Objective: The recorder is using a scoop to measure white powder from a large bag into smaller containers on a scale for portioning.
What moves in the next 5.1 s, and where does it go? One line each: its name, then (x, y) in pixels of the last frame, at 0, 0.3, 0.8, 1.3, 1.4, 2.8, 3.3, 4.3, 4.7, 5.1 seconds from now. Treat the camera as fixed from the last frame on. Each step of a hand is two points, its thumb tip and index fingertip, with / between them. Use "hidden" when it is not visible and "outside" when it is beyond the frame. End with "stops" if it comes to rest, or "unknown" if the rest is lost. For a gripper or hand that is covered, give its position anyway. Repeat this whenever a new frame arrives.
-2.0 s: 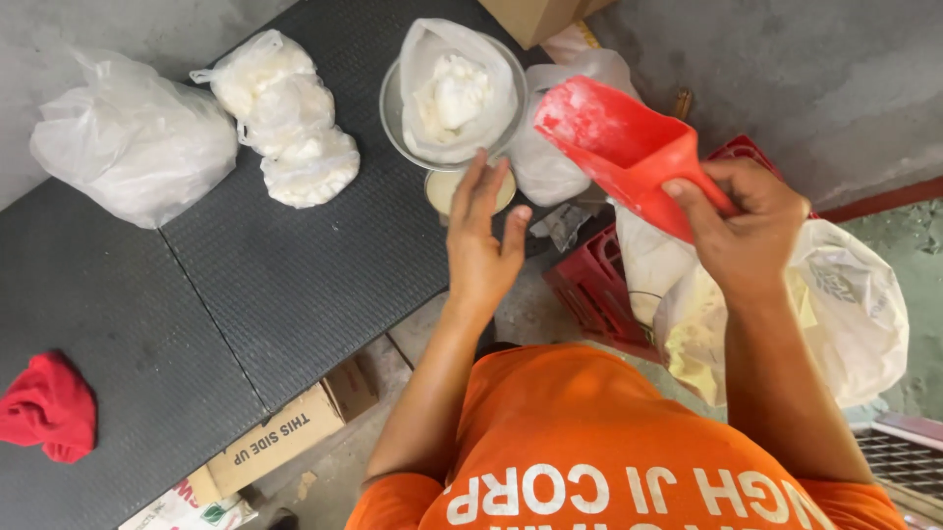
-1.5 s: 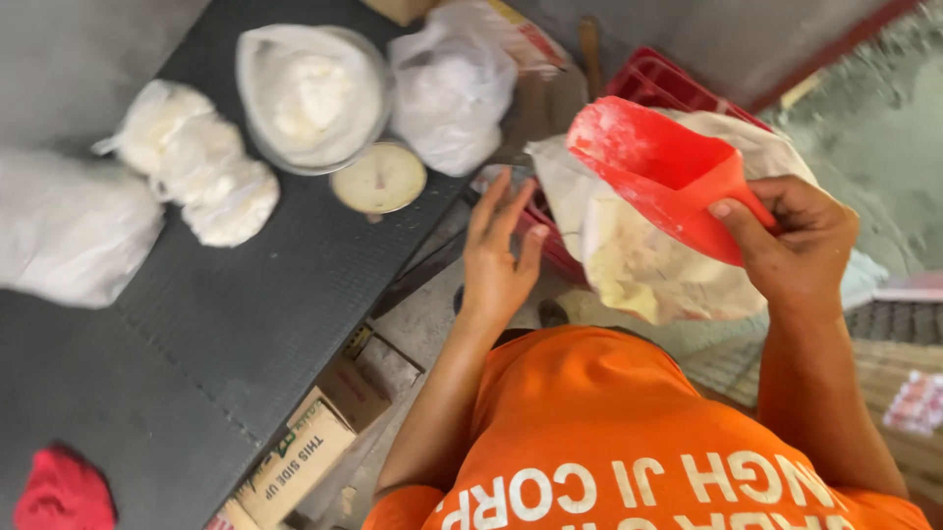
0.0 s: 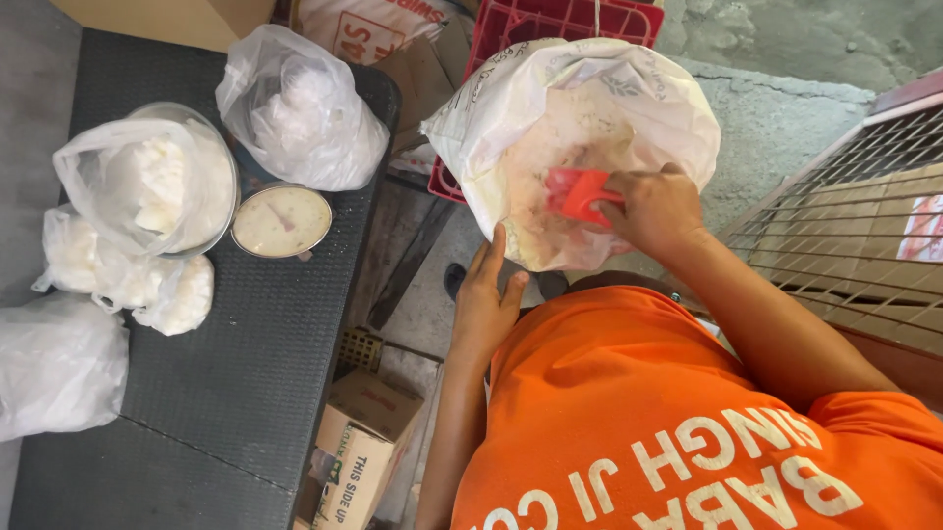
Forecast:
red plastic scoop: (582, 194) (596, 162) (583, 136) (583, 124) (575, 144) (560, 172) (559, 179) (555, 172) (557, 175) (591, 181)
left hand: (525, 274)/(498, 222) (527, 275)/(498, 224) (523, 272)/(493, 228) (514, 270)/(489, 225) (514, 268)/(489, 225) (513, 268)/(491, 225) (513, 268)/(491, 225) (510, 266)/(487, 225) (506, 261)/(487, 222) (494, 255)/(479, 216)
right hand: (598, 212)/(611, 196) (610, 173)/(629, 165) (587, 158)/(603, 147) (601, 141)/(600, 139) (582, 158)/(585, 149) (572, 186)/(583, 175) (578, 189)/(589, 177) (569, 188)/(575, 179) (586, 182)/(598, 168) (639, 187)/(650, 171)

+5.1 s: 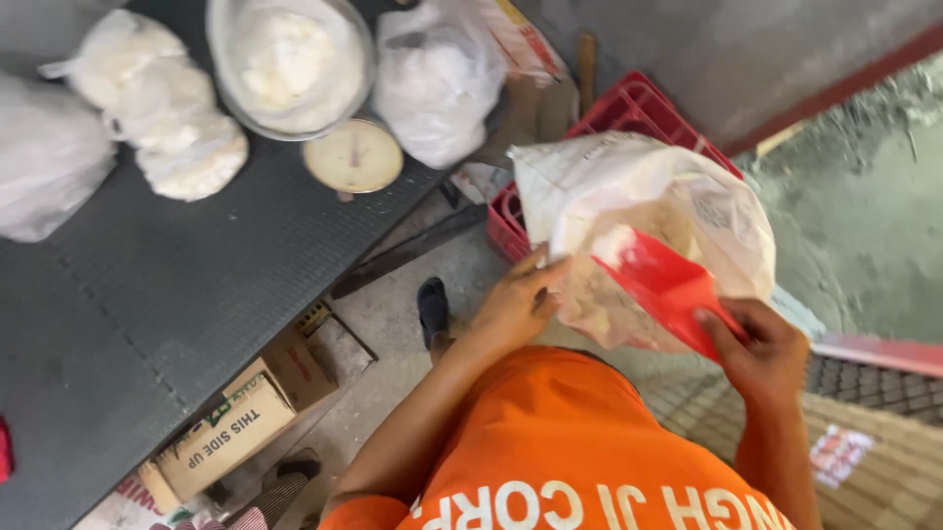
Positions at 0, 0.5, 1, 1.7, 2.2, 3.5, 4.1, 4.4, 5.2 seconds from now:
red plastic scoop: (666, 287) (579, 226) (412, 130) (264, 62) (284, 51) (638, 208) (720, 280) (659, 284) (617, 281)
left hand: (558, 298)/(566, 259) (477, 244)/(464, 193) (297, 172)/(252, 120) (284, 123)/(257, 82) (278, 128)/(239, 79) (510, 251)/(510, 207) (576, 302)/(574, 261) (580, 314)/(575, 264) (584, 317)/(582, 262)
right hand: (706, 315)/(719, 307) (628, 254)/(643, 239) (464, 139)/(476, 115) (284, 77)/(284, 56) (315, 71)/(316, 49) (668, 255)/(682, 248) (755, 330)/(773, 328) (674, 307)/(691, 304) (625, 308)/(642, 298)

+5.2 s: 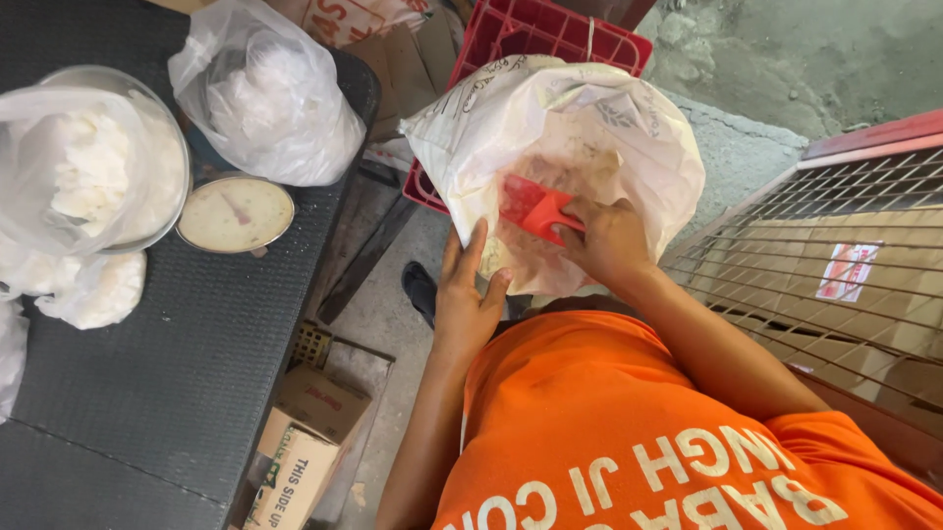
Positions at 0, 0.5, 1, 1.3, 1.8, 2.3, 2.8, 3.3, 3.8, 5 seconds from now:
red plastic scoop: (538, 209) (538, 210) (544, 178) (543, 181) (532, 196) (522, 219) (543, 224) (567, 215) (501, 193) (18, 173)
left hand: (509, 270)/(481, 218) (507, 271)/(479, 221) (508, 273)/(477, 222) (506, 270)/(475, 220) (500, 268)/(471, 217) (502, 269)/(474, 220) (501, 272)/(473, 223) (484, 261)/(450, 210) (416, 242)/(368, 198) (93, 240)/(17, 216)
right hand: (557, 232)/(569, 215) (560, 230)/(569, 211) (565, 195)/(576, 181) (561, 198)/(569, 185) (555, 210)/(564, 193) (541, 239)/(549, 223) (571, 238)/(583, 220) (607, 241)/(621, 220) (560, 214)/(568, 194) (52, 175)/(27, 146)

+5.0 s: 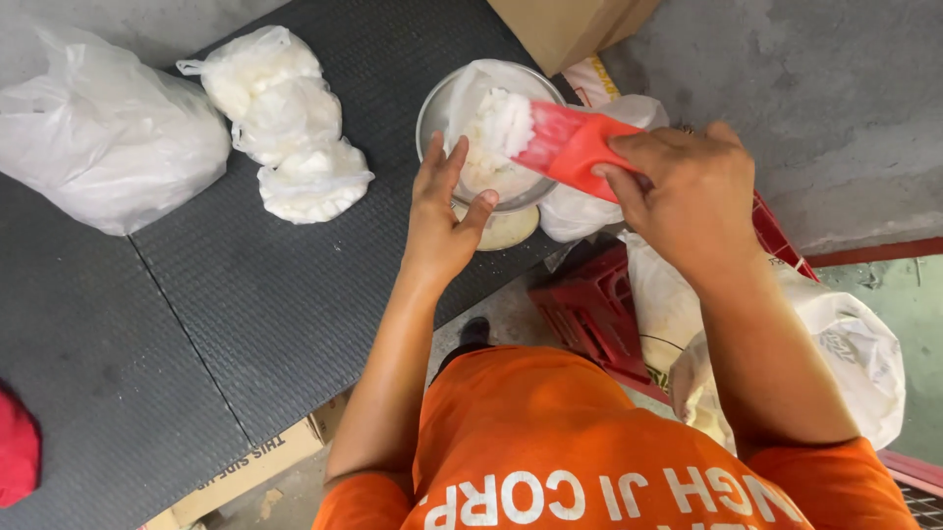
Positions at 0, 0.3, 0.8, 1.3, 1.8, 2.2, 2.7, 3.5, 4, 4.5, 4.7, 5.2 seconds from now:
red plastic scoop: (578, 149) (589, 137) (626, 183) (724, 276) (805, 354) (869, 442) (775, 405) (742, 390) (750, 395) (772, 421) (791, 421) (773, 403)
left hand: (493, 195)/(465, 141) (487, 191)/(457, 138) (510, 226)/(475, 164) (640, 322)/(630, 258) (723, 399)/(735, 350) (750, 419)/(755, 366) (723, 424)/(731, 375) (725, 430)/(733, 379) (728, 428)/(734, 377) (726, 431)/(733, 378) (724, 420)/(731, 368) (712, 407)/(702, 350)
right hand: (599, 168)/(618, 147) (624, 162)/(646, 151) (674, 220)/(694, 206) (769, 312)/(782, 306) (850, 401)/(864, 394) (912, 493)/(922, 491) (783, 423)/(796, 423) (748, 416)/(762, 414) (754, 422)/(765, 415) (796, 456)/(806, 446) (827, 460)/(842, 452) (823, 446)/(831, 436)

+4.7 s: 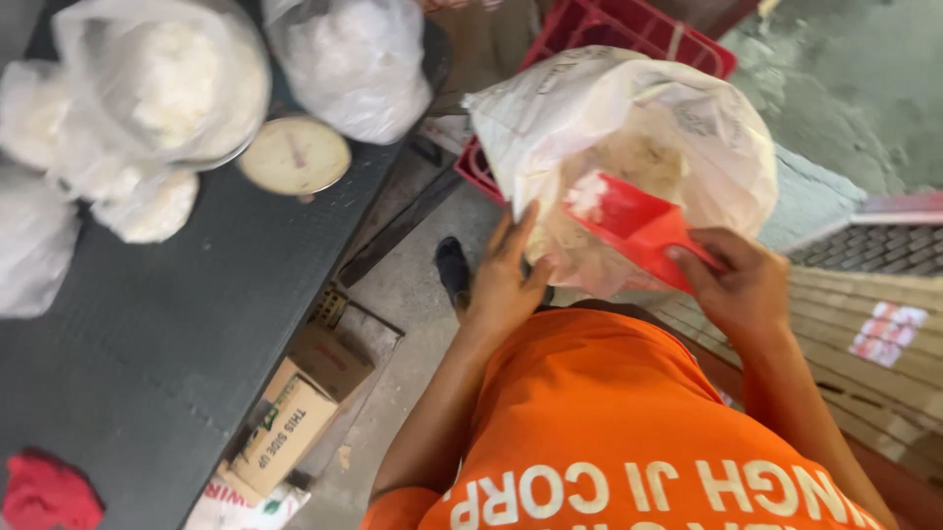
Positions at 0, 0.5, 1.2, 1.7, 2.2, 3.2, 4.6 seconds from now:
red plastic scoop: (637, 227) (590, 220) (343, 150) (148, 64) (123, 73) (320, 74) (652, 203)
left hand: (550, 259)/(531, 204) (507, 254)/(480, 201) (267, 217)/(206, 175) (248, 172)/(229, 153) (252, 175)/(235, 135) (290, 192)/(251, 143) (555, 278)/(543, 221)
right hand: (678, 251)/(696, 235) (643, 243)/(654, 228) (402, 157)/(401, 129) (163, 60)/(163, 23) (127, 47)/(129, 41) (370, 87)/(373, 65) (667, 214)/(684, 213)

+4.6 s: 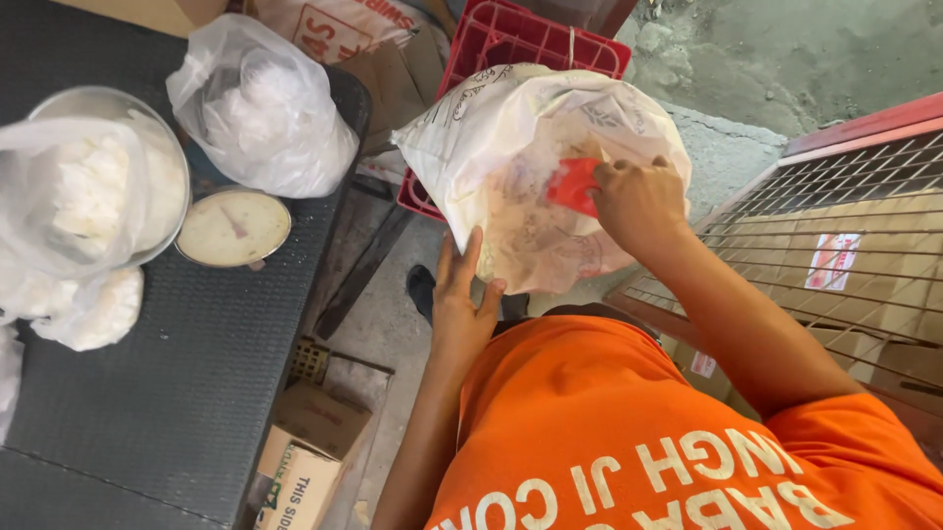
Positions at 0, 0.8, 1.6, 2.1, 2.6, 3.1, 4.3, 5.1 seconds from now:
red plastic scoop: (575, 185) (540, 180) (556, 203) (528, 207) (404, 222) (199, 201) (41, 227) (56, 186)
left hand: (503, 280)/(475, 230) (505, 278)/(474, 227) (496, 263)/(468, 215) (449, 260)/(389, 219) (351, 283)/(277, 254) (158, 296)/(57, 283) (66, 267)/outside (3, 284)/outside
right hand: (591, 192)/(606, 186) (557, 197)/(564, 187) (599, 217)/(609, 195) (579, 219)/(583, 198) (456, 221)/(457, 199) (258, 190)/(241, 156) (49, 225)/(35, 203) (96, 176)/(82, 155)

